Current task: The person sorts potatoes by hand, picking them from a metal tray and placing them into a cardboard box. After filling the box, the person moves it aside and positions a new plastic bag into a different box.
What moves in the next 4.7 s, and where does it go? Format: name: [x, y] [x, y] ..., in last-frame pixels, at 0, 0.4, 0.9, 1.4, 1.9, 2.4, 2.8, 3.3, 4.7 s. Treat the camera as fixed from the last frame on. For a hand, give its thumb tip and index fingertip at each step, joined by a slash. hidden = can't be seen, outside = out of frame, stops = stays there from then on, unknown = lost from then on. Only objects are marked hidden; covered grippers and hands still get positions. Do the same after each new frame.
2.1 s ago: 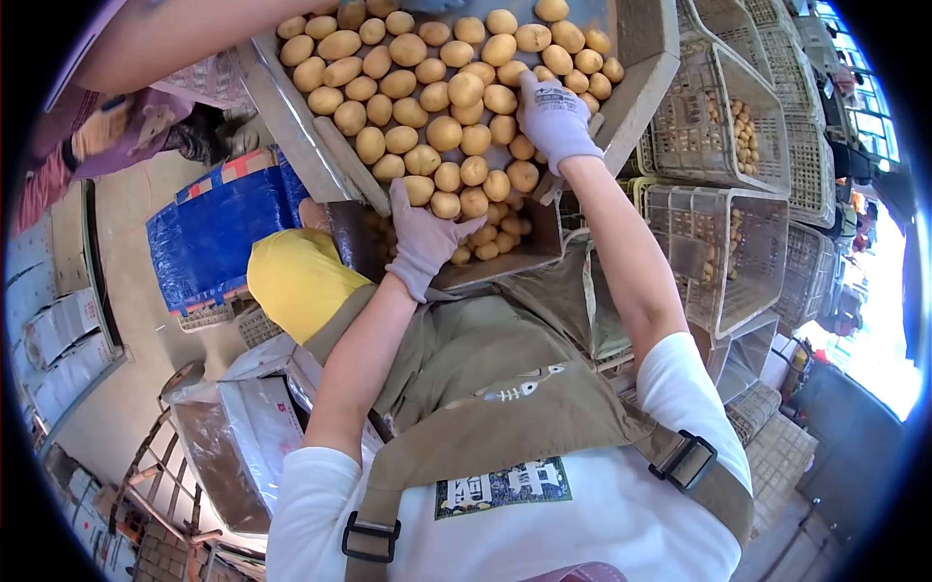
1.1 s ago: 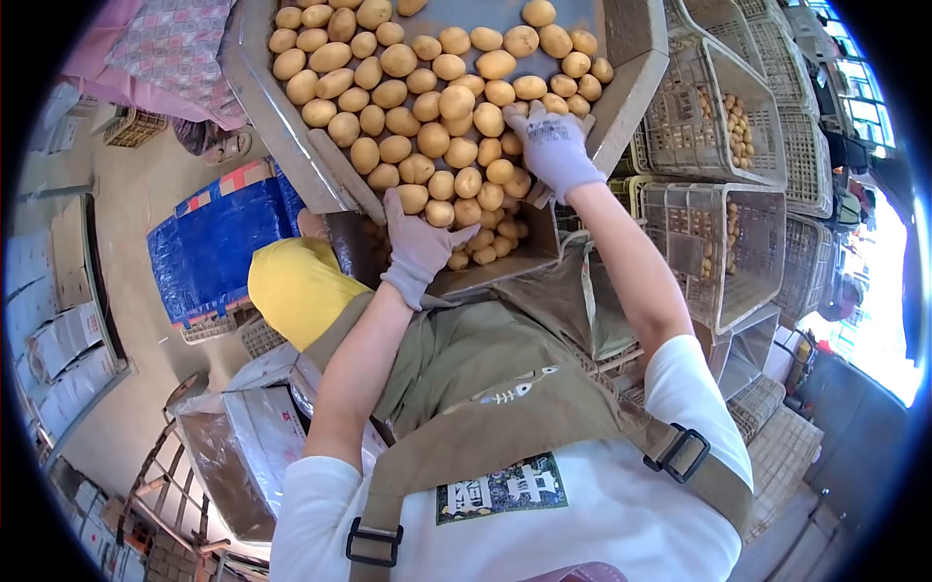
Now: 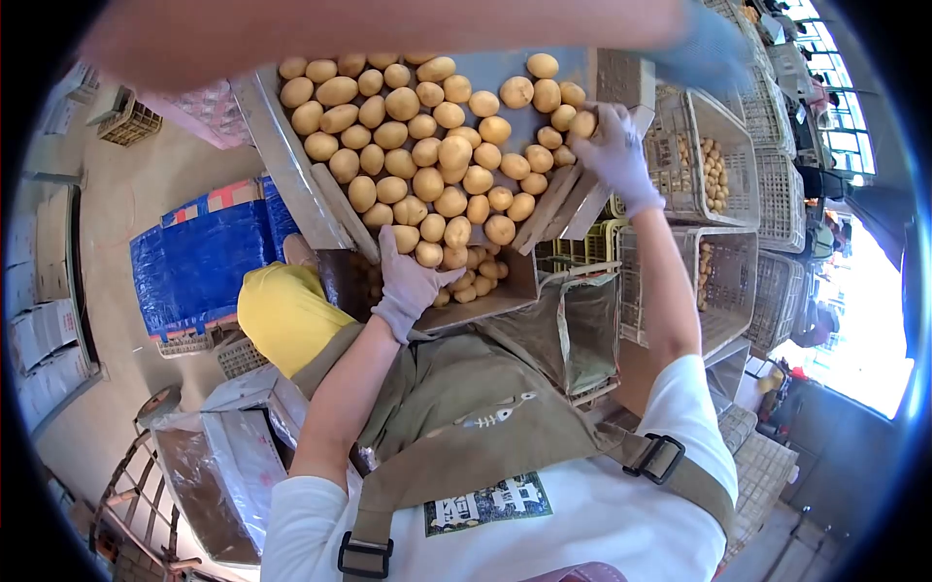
yellow potato: [582, 125] [619, 190] [629, 223] [629, 228] [748, 301] hidden hidden hidden hidden
right hand: [578, 136]/[589, 109] [567, 195]/[588, 171] [641, 199]/[574, 220] [580, 220]/[580, 187] [717, 251]/[703, 232] [471, 264]/[469, 233] [459, 239]/[454, 207] [472, 237]/[469, 208] [453, 235]/[448, 196]

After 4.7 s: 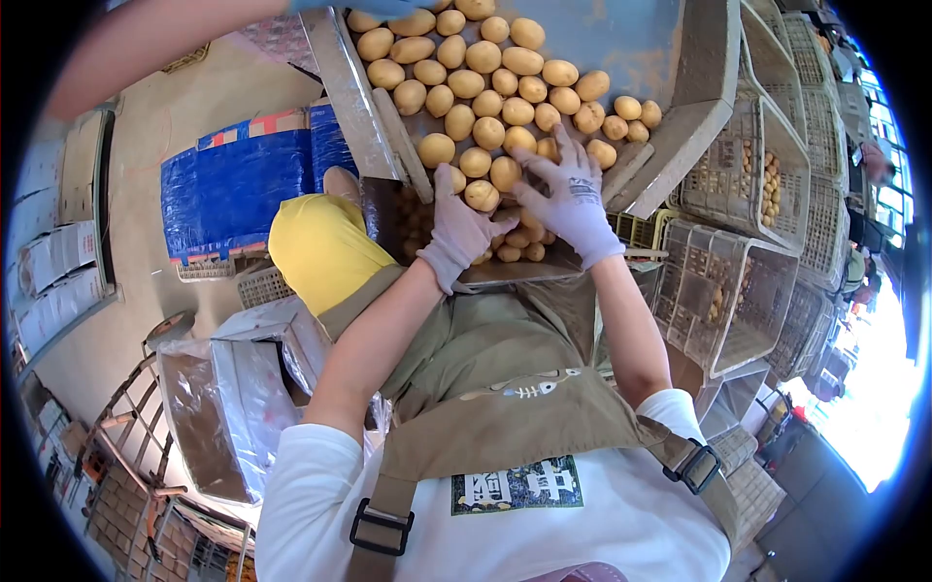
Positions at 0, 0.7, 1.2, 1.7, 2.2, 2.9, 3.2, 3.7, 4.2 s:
yellow potato: [505, 173] [509, 175] [584, 236] hidden hidden hidden hidden hidden hidden
yellow potato: hidden hidden hidden hidden hidden [501, 135] [766, 165] hidden hidden
yellow potato: hidden hidden hidden hidden hidden hidden [514, 120] [517, 108] [799, 201]
left hand: [441, 162]/[489, 161] [434, 163]/[491, 162] [430, 166]/[482, 173] [461, 170]/[486, 167] [456, 174]/[469, 168] [447, 162]/[503, 165] [441, 161]/[499, 159] stops
right hand: [516, 188]/[517, 146] [501, 214]/[491, 184] [568, 250]/[591, 208] [532, 174]/[552, 128] [504, 172]/[495, 137] [494, 146]/[496, 111] [728, 162]/[743, 145] [507, 120]/[508, 102] [715, 155]/[727, 135]

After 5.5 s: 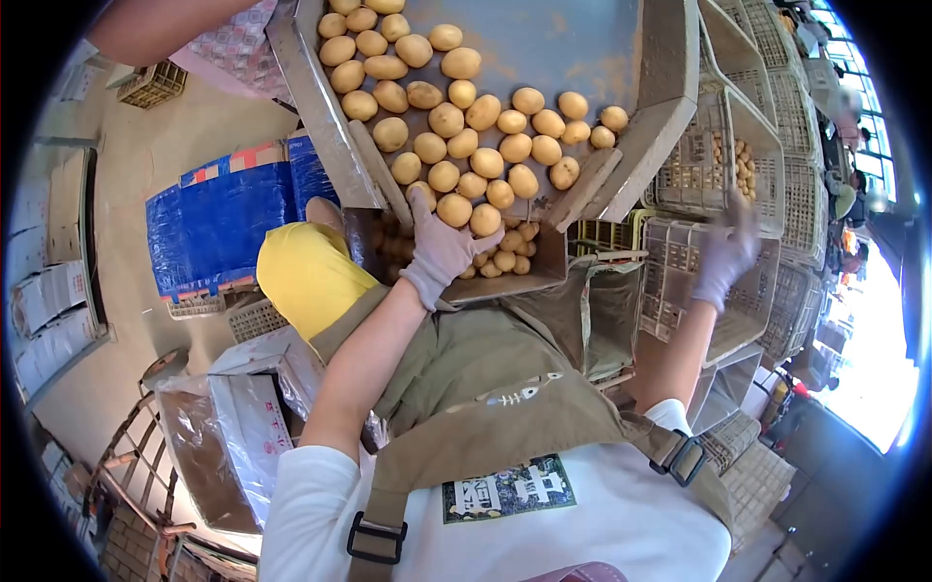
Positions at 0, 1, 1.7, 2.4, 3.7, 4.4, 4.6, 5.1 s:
yellow potato: hidden [527, 89] [499, 84] hidden hidden hidden hidden hidden
yellow potato: hidden hidden hidden hidden [526, 136] [503, 119] [501, 126] [754, 166]
left hand: [412, 182]/[470, 171] [407, 187]/[467, 178] [414, 186]/[468, 177] [426, 186]/[474, 176] [416, 188]/[469, 171] [411, 186]/[457, 184] stops
right hand: [721, 208]/[733, 187] [455, 196]/[439, 160] [496, 104]/[497, 84] [663, 185]/[668, 159] [568, 236]/[577, 202] [502, 144]/[496, 122] [502, 140]/[493, 121] [643, 160]/[656, 130]

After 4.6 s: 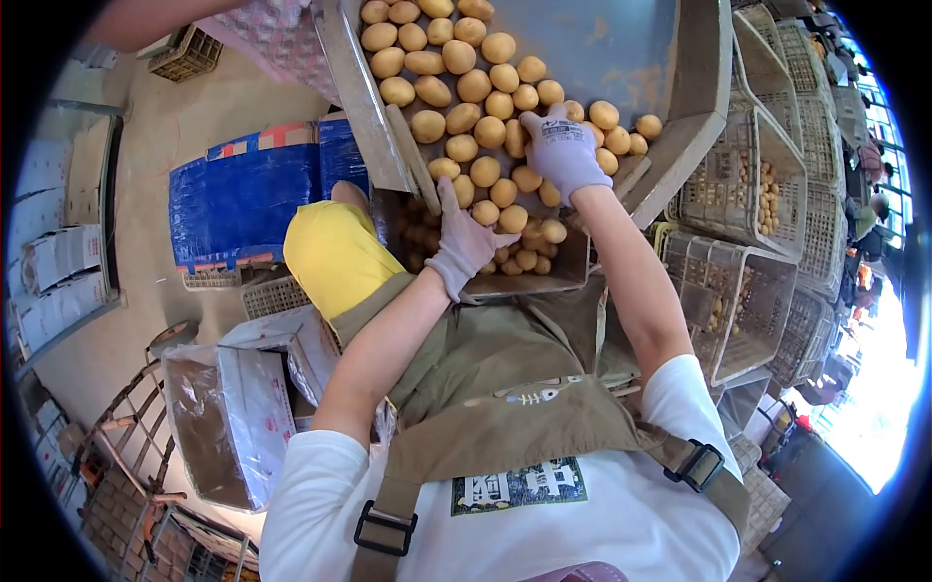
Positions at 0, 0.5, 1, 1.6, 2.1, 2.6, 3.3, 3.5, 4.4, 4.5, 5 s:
yellow potato: [536, 124] [779, 183] hidden hidden hidden hidden hidden hidden hidden hidden hidden
yellow potato: hidden [545, 156] [547, 157] [629, 221] [652, 284] hidden hidden hidden hidden hidden hidden
yellow potato: hidden hidden hidden hidden hidden [562, 127] [562, 127] [523, 122] hidden hidden hidden
left hand: [442, 173]/[491, 173] [439, 177]/[493, 175] [443, 175]/[491, 176] [443, 175]/[493, 173] [442, 177]/[490, 173] [451, 187]/[478, 189] [453, 176]/[475, 181] [439, 174]/[476, 178] [443, 179]/[494, 182] stops
right hand: [535, 138]/[527, 119] [672, 169]/[686, 140] [543, 154]/[545, 125] [653, 240]/[640, 194] [641, 293]/[655, 273] [566, 222]/[571, 195] [532, 121]/[529, 100] [515, 120]/[522, 109] [666, 141]/[668, 121] [602, 126]/[608, 110] [615, 125]/[606, 113]

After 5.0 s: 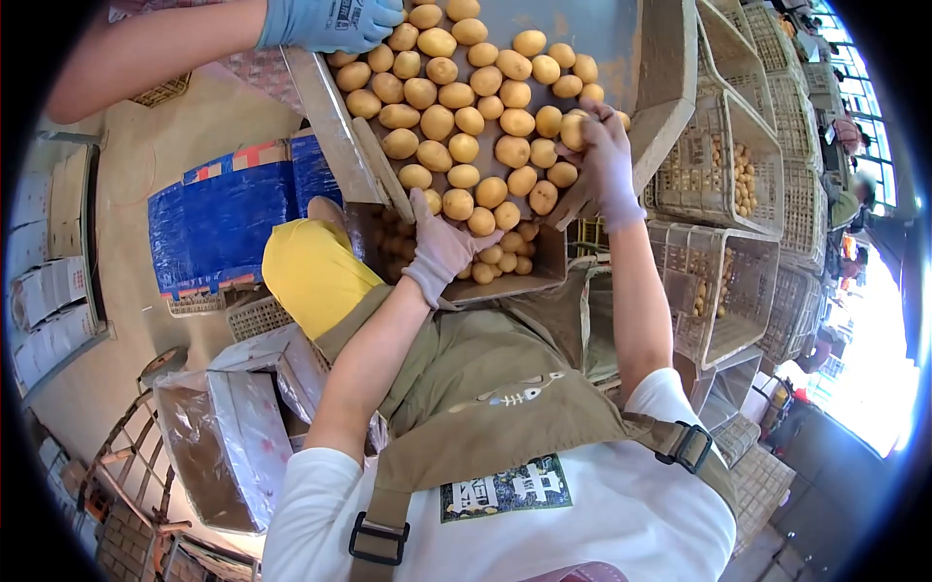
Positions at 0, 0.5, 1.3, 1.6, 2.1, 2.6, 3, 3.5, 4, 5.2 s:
yellow potato: [575, 131] [564, 162] [611, 199] [633, 266] hidden hidden hidden hidden hidden hidden
yellow potato: hidden hidden hidden [571, 107] [571, 107] [532, 102] [630, 205] hidden hidden hidden
left hand: [412, 187]/[468, 183] [411, 184]/[471, 179] [415, 185]/[474, 180] [416, 185]/[470, 181] [415, 184]/[472, 182] [416, 188]/[468, 186] [415, 184]/[470, 179] [423, 190]/[454, 187] [414, 188]/[440, 188] [347, 305]/[360, 284]
right hand: [581, 119]/[572, 109] [593, 151]/[575, 139] [595, 209]/[607, 178] [611, 265]/[639, 245] [535, 216]/[542, 191] [517, 89]/[531, 61] [616, 223]/[636, 191] [520, 228]/[521, 193] [476, 222]/[473, 178] [450, 178]/[444, 136]

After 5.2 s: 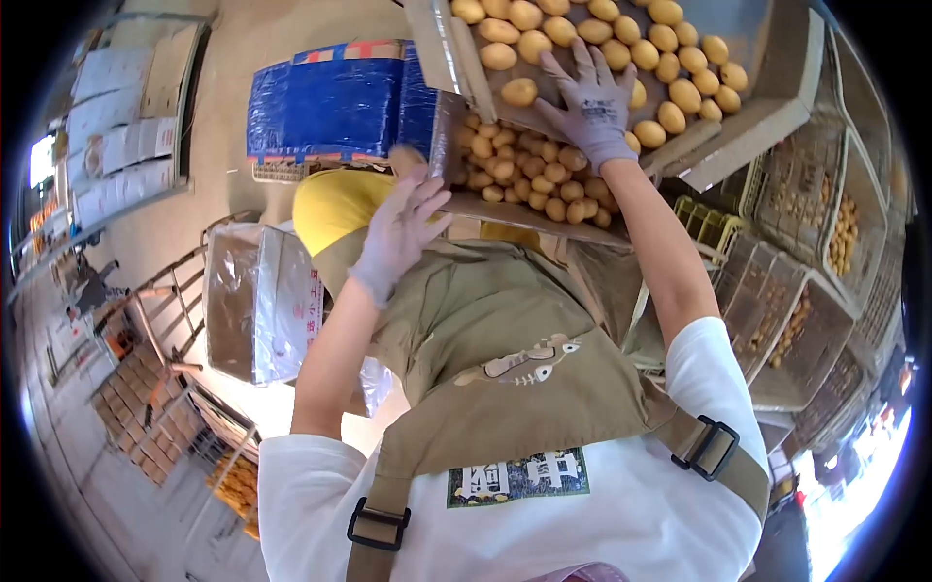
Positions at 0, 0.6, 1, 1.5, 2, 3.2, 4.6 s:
plastic-lined cardboard box: [262, 303] [261, 305] [271, 316] [318, 303] [359, 228] [551, 189] [537, 177]
left hand: [403, 181]/[425, 170] [272, 291]/[240, 295] [285, 322]/[278, 324] [351, 365]/[341, 360] [403, 295]/[393, 282] [571, 229]/[565, 201] [501, 89]/[568, 99]
right hand: [541, 96]/[541, 52] [533, 99]/[539, 53] [534, 98]/[538, 53] [535, 98]/[541, 52] [534, 99]/[539, 51] [539, 97]/[545, 53] [690, 85]/[656, 75]

